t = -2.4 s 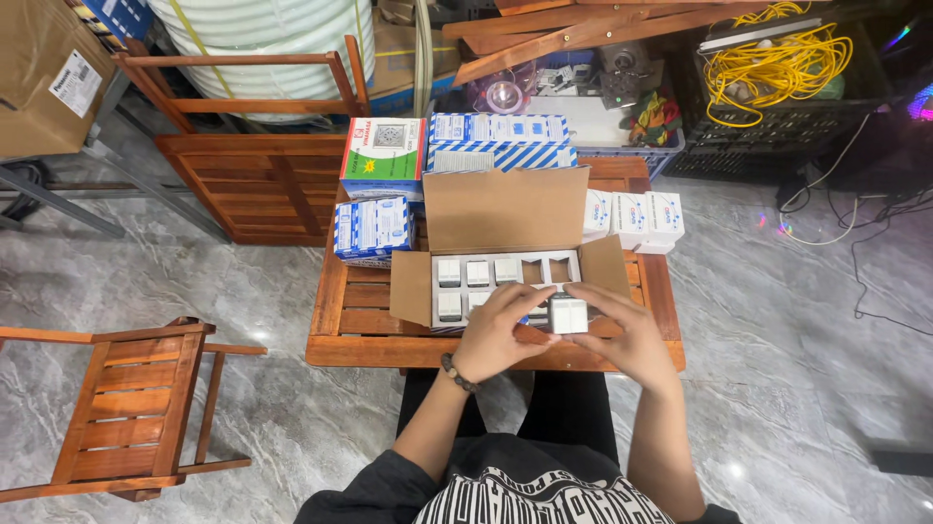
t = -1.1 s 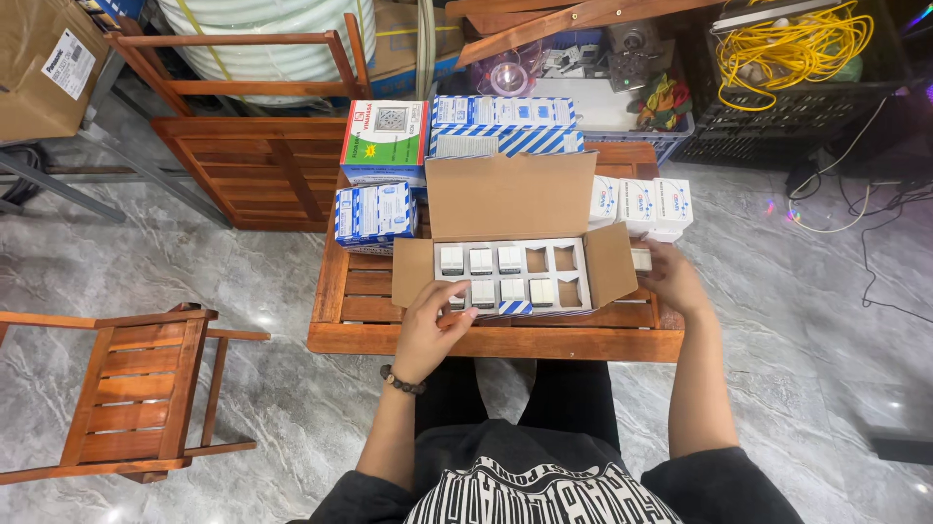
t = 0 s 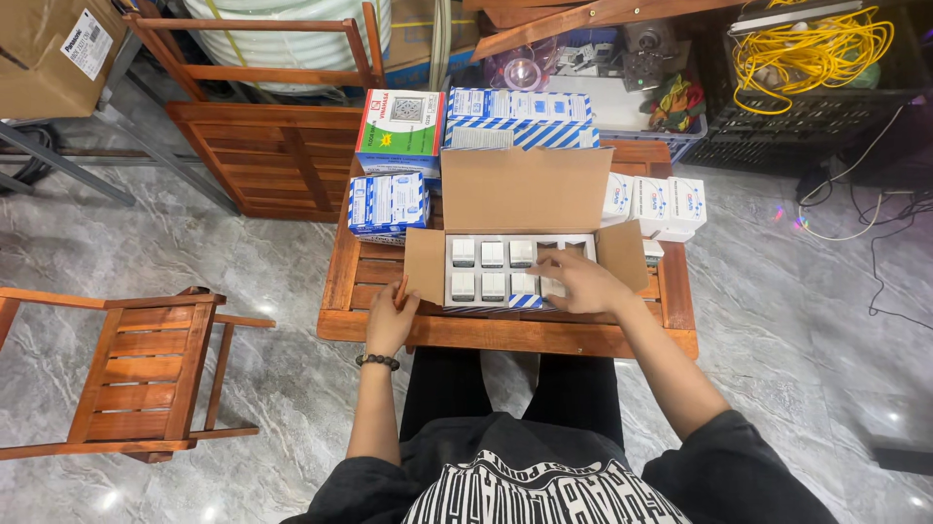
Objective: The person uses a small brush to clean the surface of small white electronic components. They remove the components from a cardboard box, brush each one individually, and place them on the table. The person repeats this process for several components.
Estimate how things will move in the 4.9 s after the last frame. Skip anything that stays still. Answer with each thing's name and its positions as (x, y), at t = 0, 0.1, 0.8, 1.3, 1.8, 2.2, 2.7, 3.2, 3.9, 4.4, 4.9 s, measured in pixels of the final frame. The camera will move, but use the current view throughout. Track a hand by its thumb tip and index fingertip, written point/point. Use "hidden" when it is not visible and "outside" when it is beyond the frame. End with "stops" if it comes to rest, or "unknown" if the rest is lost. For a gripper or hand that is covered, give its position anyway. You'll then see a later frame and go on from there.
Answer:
open cardboard box with white divider tray: (522, 245) (522, 245) (520, 243) (522, 243) (522, 242) (523, 243) (520, 242) (521, 240) (519, 239) (520, 230) (518, 225)
small white switch module: (522, 284) (522, 284) (522, 284) (550, 251) (688, 264) (640, 294) stops
small white switch module: (551, 287) (551, 287) (564, 270) (574, 256) (606, 277) (630, 292) (657, 309) stops
left hand: (418, 289)/(401, 283) (419, 290)/(401, 285) (426, 286)/(411, 287) (427, 290)/(411, 293) (421, 286)/(413, 305) (426, 288)/(405, 287) (426, 291)/(404, 287) (427, 290)/(402, 288) (430, 294)/(402, 293) (421, 293)/(408, 311) (419, 292)/(411, 303)
right hand: (549, 298)/(529, 273) (550, 304)/(528, 273) (543, 299)/(523, 270) (552, 275)/(556, 236) (683, 286)/(691, 257) (634, 307)/(640, 280) (626, 323)/(642, 272) (628, 315)/(683, 276) (469, 265)/(465, 245) (477, 271)/(459, 247) (477, 268)/(459, 246)

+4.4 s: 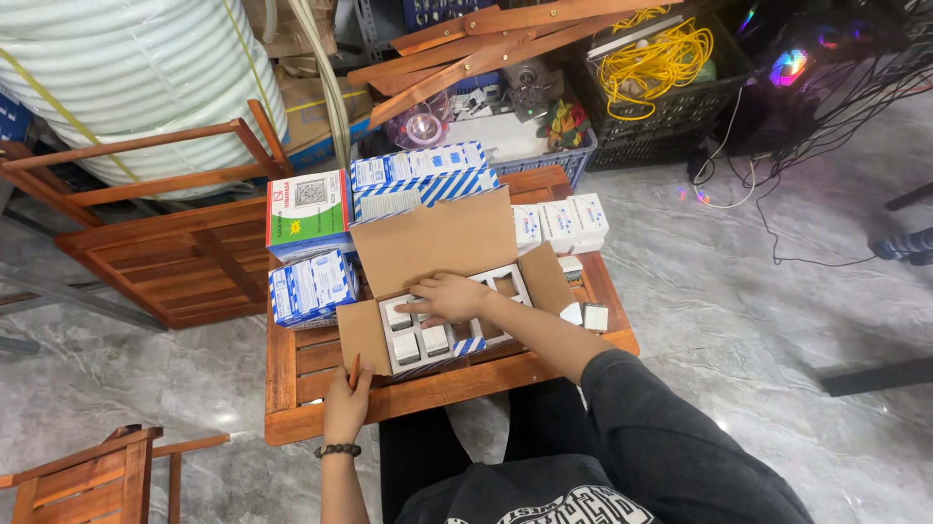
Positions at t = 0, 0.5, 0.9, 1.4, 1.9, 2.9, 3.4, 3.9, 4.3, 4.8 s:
small brush with orange handle: (354, 370) (352, 370) (350, 369) (349, 370) (349, 371) (350, 370) (348, 371) (342, 368) (337, 363) (328, 364)
bunch of three white switch modules: (402, 313) (401, 312) (399, 312) (398, 310) (400, 312) (399, 311) (402, 309) (417, 290) (499, 256) (587, 252)
left hand: (368, 365)/(360, 386) (366, 364)/(362, 377) (365, 362)/(361, 377) (365, 363)/(361, 376) (364, 363)/(361, 371) (364, 362)/(358, 368) (362, 362)/(359, 373) (356, 357)/(362, 369) (350, 353)/(364, 381) (341, 355)/(352, 380)
right hand: (420, 326)/(396, 308) (419, 323)/(395, 306) (417, 319)/(396, 304) (418, 318)/(396, 304) (415, 322)/(396, 304) (406, 330)/(396, 293) (404, 326)/(402, 296) (410, 308)/(406, 277) (493, 278)/(491, 245) (585, 270)/(587, 240)

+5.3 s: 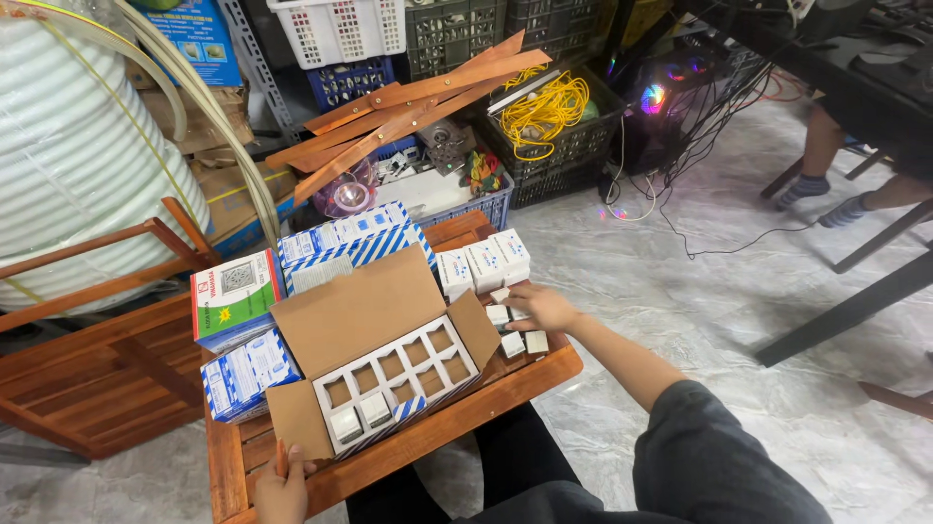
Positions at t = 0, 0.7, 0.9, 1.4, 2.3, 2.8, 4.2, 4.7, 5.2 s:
pair of white switch modules: (360, 416) (360, 416) (360, 416) (360, 416) (360, 416) (360, 416) (341, 428) (341, 427) (345, 408)
right hand: (506, 328)/(500, 302) (502, 326)/(496, 299) (501, 325)/(497, 300) (503, 325)/(494, 299) (513, 351)/(512, 312) (499, 347)/(507, 306) (362, 444)/(343, 418) (356, 447)/(341, 415) (351, 429)/(327, 394)

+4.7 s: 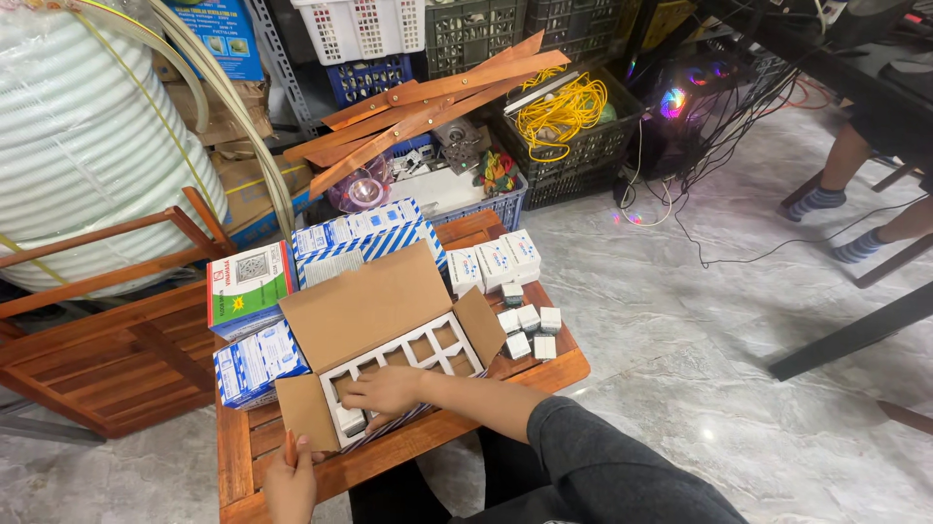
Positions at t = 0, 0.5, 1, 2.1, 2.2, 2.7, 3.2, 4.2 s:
open cardboard box with white divider tray: (389, 342) (392, 345) (396, 355) (350, 414) (356, 405) (364, 397) (351, 412) (293, 410)
small brush with orange handle: (290, 450) (292, 448) (298, 463) outside outside (256, 518) outside outside
pair of white switch modules: (353, 416) (359, 397) (484, 300) (461, 308) (462, 306) (468, 313) stops
left hand: (302, 435)/(312, 445) (304, 436)/(320, 451) (308, 450)/(318, 457) outside (257, 520)/(251, 512) (264, 502)/(281, 511) outside outside
right hand: (366, 437)/(352, 404) (362, 419)/(339, 384) (486, 315)/(477, 286) (470, 321)/(453, 297) (471, 318)/(457, 293) (426, 328)/(418, 297) (436, 409)/(445, 391) (481, 426)/(478, 403)

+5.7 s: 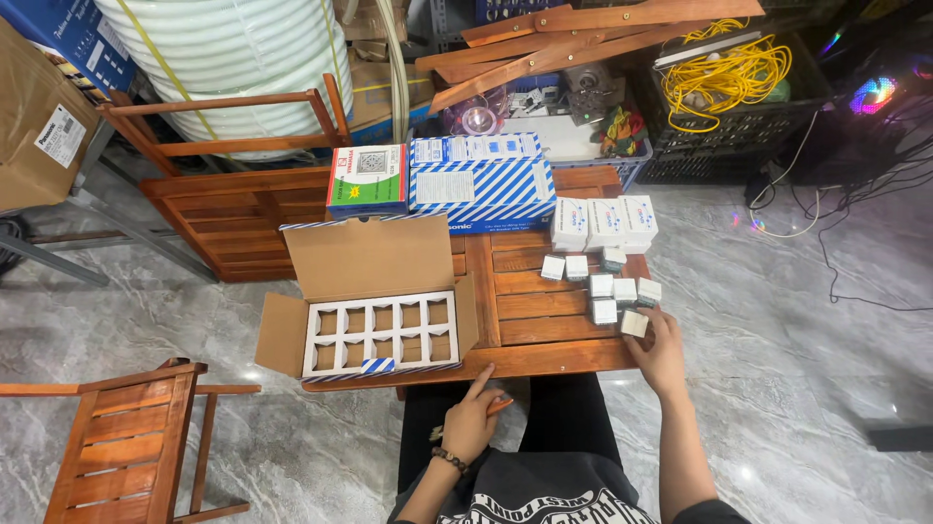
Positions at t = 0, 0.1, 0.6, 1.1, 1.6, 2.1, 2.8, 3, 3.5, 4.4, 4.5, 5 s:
small brush with orange handle: (499, 406) (500, 405) (499, 409) (479, 382) (488, 384) (495, 398) (458, 364) (455, 359) (444, 356) (452, 376) (460, 372) (469, 382)
small white switch module: (634, 325) (635, 328) (637, 348) (588, 305) (546, 317) (544, 321) (552, 331) (550, 331) (544, 337) (546, 327) (550, 326) (568, 319)
left hand: (498, 405)/(503, 397) (499, 408)/(503, 398) (500, 416)/(503, 399) (509, 378)/(516, 375) (530, 365)/(533, 355) (536, 376)/(538, 376) (481, 342)/(497, 375) (483, 320)/(497, 355) (467, 327)/(485, 360) (476, 344)/(489, 377) (490, 345)/(502, 367) (494, 367)/(514, 362)
right hand: (629, 336)/(636, 310) (627, 341)/(638, 315) (633, 354)/(640, 336) (616, 303)/(592, 273) (568, 325)/(556, 288) (563, 322)/(553, 285) (562, 347)/(564, 298) (561, 344)/(575, 283) (550, 353)/(572, 285) (567, 327)/(544, 296) (570, 323)/(544, 296) (576, 320)/(551, 304)

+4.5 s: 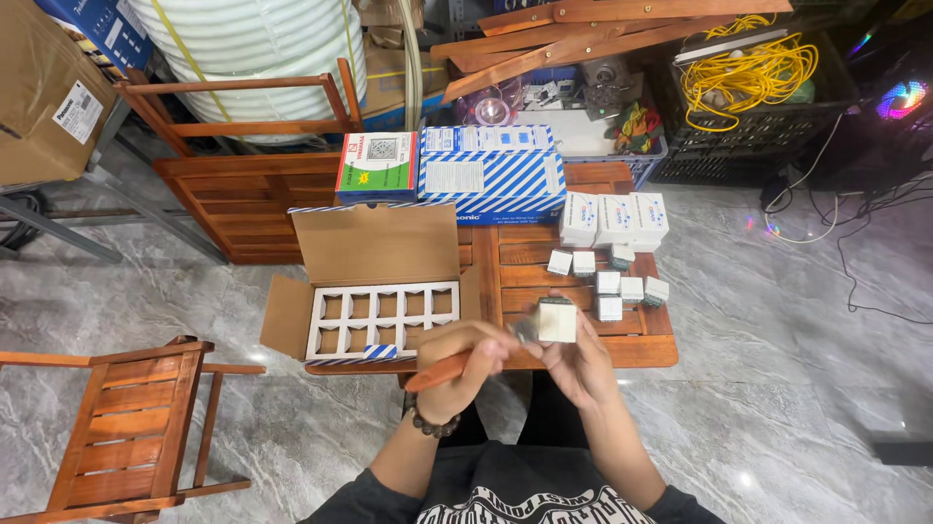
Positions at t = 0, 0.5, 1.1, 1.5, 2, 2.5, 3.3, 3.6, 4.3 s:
small brush with orange handle: (464, 361) (472, 371) (500, 389) (491, 387) (483, 379) (480, 372) (464, 360) (496, 388) (508, 386)
small white switch module: (555, 320) (575, 314) (570, 308) (569, 310) stops
left hand: (495, 335)/(506, 358) (498, 357)/(518, 354) (529, 366)/(533, 367) (514, 357)/(532, 378) (495, 353)/(514, 376) (496, 345)/(513, 369) (475, 329)/(497, 359) (522, 373)/(532, 377) (530, 367)/(541, 378)
right hand: (576, 318)/(551, 291) (582, 316)/(558, 298) (592, 311)/(564, 298) (592, 318)/(579, 297) (586, 323)/(585, 306) (590, 323)/(586, 315) (587, 324)/(586, 315) (582, 326)/(580, 294) (592, 320)/(563, 307)

